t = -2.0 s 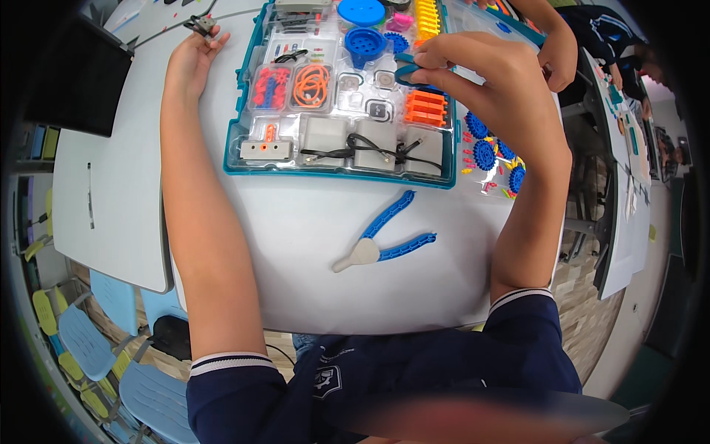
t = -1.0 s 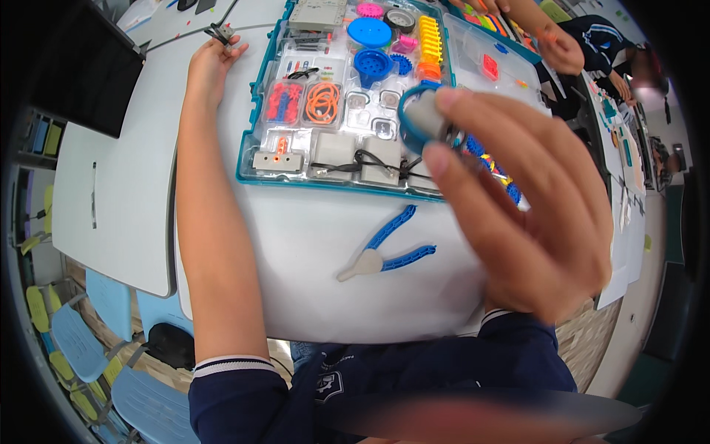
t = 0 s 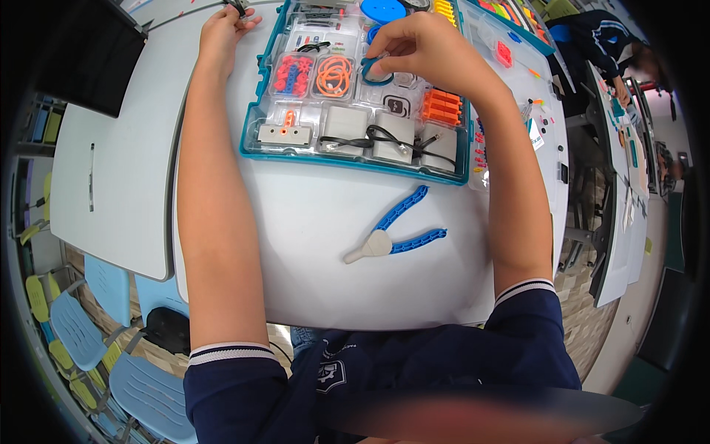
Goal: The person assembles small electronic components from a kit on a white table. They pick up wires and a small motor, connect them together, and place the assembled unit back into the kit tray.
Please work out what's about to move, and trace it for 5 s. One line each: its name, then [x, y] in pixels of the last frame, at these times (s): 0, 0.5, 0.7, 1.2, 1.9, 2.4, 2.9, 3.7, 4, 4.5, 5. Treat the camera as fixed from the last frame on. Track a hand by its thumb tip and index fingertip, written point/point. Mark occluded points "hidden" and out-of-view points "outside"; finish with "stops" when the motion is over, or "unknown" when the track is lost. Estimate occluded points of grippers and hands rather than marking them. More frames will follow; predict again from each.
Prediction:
gray module with teal cable: [378, 69] [378, 64] [379, 69] [380, 71] [426, 38] [426, 40] [438, 69] [456, 174] [445, 151] [457, 176] [451, 164]
gray module with black cable: [236, 7] [243, 11] [244, 11] [243, 10] [241, 5] [214, 8] [260, 37] [407, 171] [395, 159] [412, 196] [405, 189]
left hand: [231, 12]/[240, 8] [232, 7]/[242, 8] [233, 6]/[242, 8] [233, 6]/[242, 9] [236, 5]/outside [196, 6]/outside outside [454, 176]/[437, 173] [444, 153]/[431, 143] [460, 202]/[454, 164] [456, 184]/[445, 151]
right hand: [378, 66]/[375, 54] [381, 56]/[374, 43] [386, 57]/[378, 48] [381, 61]/[379, 48] [418, 33]/[411, 27] [420, 38]/[412, 14] [433, 63]/[433, 29] [454, 193]/[471, 186] [450, 199]/[473, 196] [457, 191]/[462, 164] [445, 198]/[448, 185]

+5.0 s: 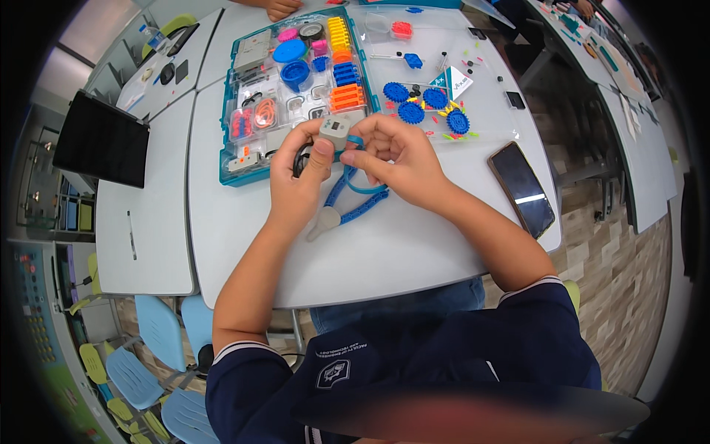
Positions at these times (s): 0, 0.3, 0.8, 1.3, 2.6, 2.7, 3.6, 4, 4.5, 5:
gray module with teal cable: [336, 131] [329, 132] [325, 137] [363, 177] [371, 150] [371, 150] [365, 143] [364, 148] [350, 143] [359, 141]
gray module with black cable: [303, 161] [302, 165] [308, 179] [331, 199] [355, 186] [354, 186] [340, 167] [331, 167] [323, 168] [327, 159]
left hand: [327, 139]/[335, 125] [306, 133]/[340, 135] [298, 126]/[349, 138] [342, 152]/[376, 196] [349, 137]/[381, 168] [349, 137]/[381, 168] [369, 159]/[355, 141] [355, 158]/[349, 143] [346, 146]/[346, 142] [362, 148]/[354, 136]
right hand: [347, 158]/[351, 149] [354, 150]/[359, 140] [379, 159]/[378, 149] [388, 197]/[372, 159] [378, 156]/[369, 140] [380, 156]/[368, 140] [374, 147]/[358, 129] [372, 158]/[353, 132] [362, 153]/[347, 116] [373, 140]/[347, 111]

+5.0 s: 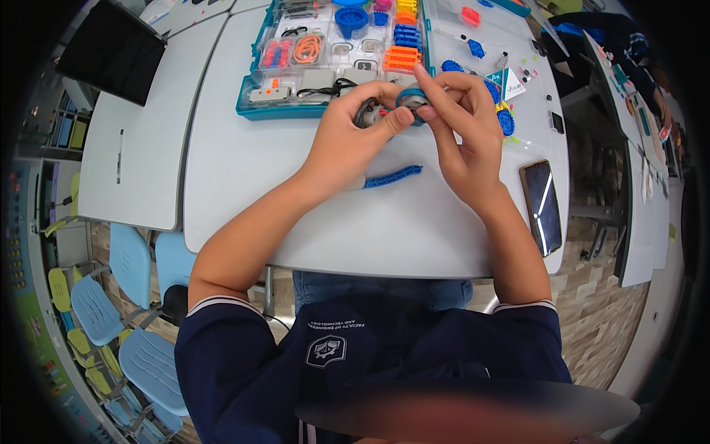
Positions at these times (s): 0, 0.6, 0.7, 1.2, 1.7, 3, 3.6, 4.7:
gray module with teal cable: [413, 105] [402, 103] [402, 102] [402, 100] [407, 85] [346, 24] [348, 42] [354, 40]
gray module with black cable: [369, 113] [357, 107] [358, 108] [364, 110] [339, 80] [322, 21] [329, 28] hidden
left hand: [415, 114]/[404, 99] [399, 105]/[394, 91] [397, 103]/[393, 95] [403, 109]/[398, 85] [387, 75]/[383, 56] [344, 38]/[332, 19] [336, 33]/[337, 28] [333, 35]/[336, 31]
right hand: [425, 110]/[415, 70] [409, 116]/[409, 73] [405, 116]/[408, 71] [410, 114]/[406, 71] [420, 88]/[408, 64] [358, 33]/[349, 21] [362, 51]/[350, 30] [367, 43]/[359, 27]

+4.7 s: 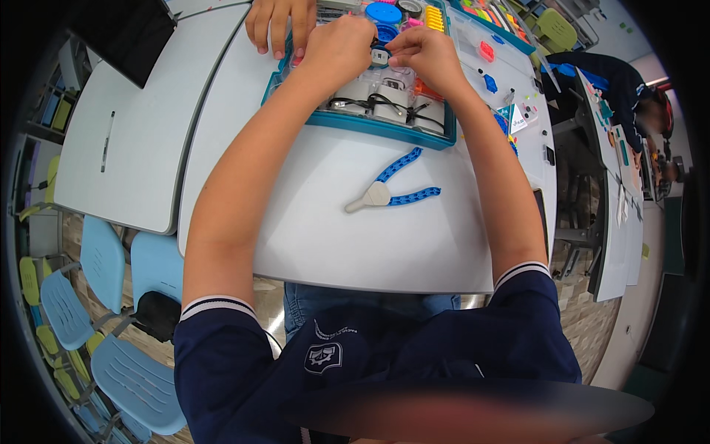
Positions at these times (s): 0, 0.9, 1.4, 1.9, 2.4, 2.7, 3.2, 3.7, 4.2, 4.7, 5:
gray module with black cable: hidden [369, 35] [362, 32] [356, 28] [353, 25] [352, 26] [350, 29] [354, 32] [347, 28] [349, 31] [358, 35]
right hand: [391, 62]/[386, 44] [401, 58]/[394, 47] [398, 62]/[391, 50] [391, 62]/[389, 59] [397, 65]/[386, 51] [399, 57]/[390, 46] [401, 47]/[395, 39] [384, 42]/[375, 37] [380, 43]/[372, 40] [380, 68]/[380, 48] [377, 68]/[377, 46]

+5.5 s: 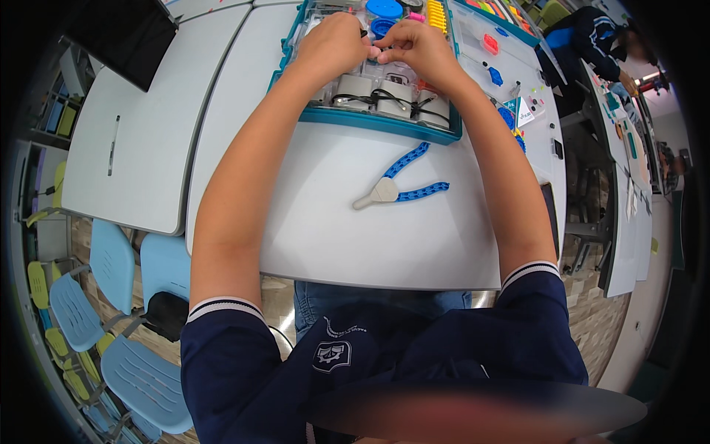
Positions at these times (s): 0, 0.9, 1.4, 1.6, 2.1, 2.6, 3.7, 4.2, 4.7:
gray module with black cable: [364, 33] [367, 34] [368, 34] [366, 33] [357, 22] [355, 28] [377, 42] [376, 45] [371, 37]
left hand: [375, 54]/[355, 49] [371, 55]/[381, 53] [363, 48]/[367, 45] [366, 53]/[366, 46] [373, 35]/[367, 33] [364, 48]/[361, 42] [371, 51]/[376, 38] [368, 56]/[372, 50] [363, 55]/[372, 47]
right hand: [380, 58]/[381, 43] [391, 48]/[382, 33] [383, 54]/[378, 38] [389, 51]/[379, 37] [404, 47]/[391, 34] [399, 49]/[380, 35] [400, 48]/[385, 34] [395, 46]/[384, 35] [393, 55]/[370, 27]

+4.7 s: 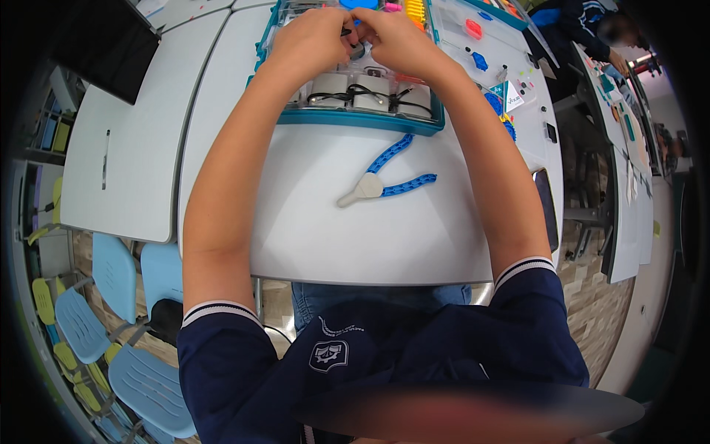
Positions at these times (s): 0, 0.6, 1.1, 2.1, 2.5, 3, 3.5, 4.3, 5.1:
gray module with black cable: [346, 31] [340, 25] [342, 31] hidden hidden hidden hidden [331, 22] hidden
left hand: [339, 50]/[348, 41] [347, 45]/[345, 36] [346, 46]/[342, 38] [345, 49]/[343, 44] [345, 53]/[342, 44] [349, 57]/[339, 42] [350, 54]/[340, 39] [334, 33]/[331, 29] [325, 36]/[334, 34]
right hand: [371, 48]/[345, 22] [391, 40]/[362, 23] [380, 42]/[362, 25] [363, 43]/[358, 38] [380, 43]/[360, 28] [380, 44]/[366, 32] [375, 49]/[375, 39] [447, 100]/[443, 90] [458, 123]/[455, 115]

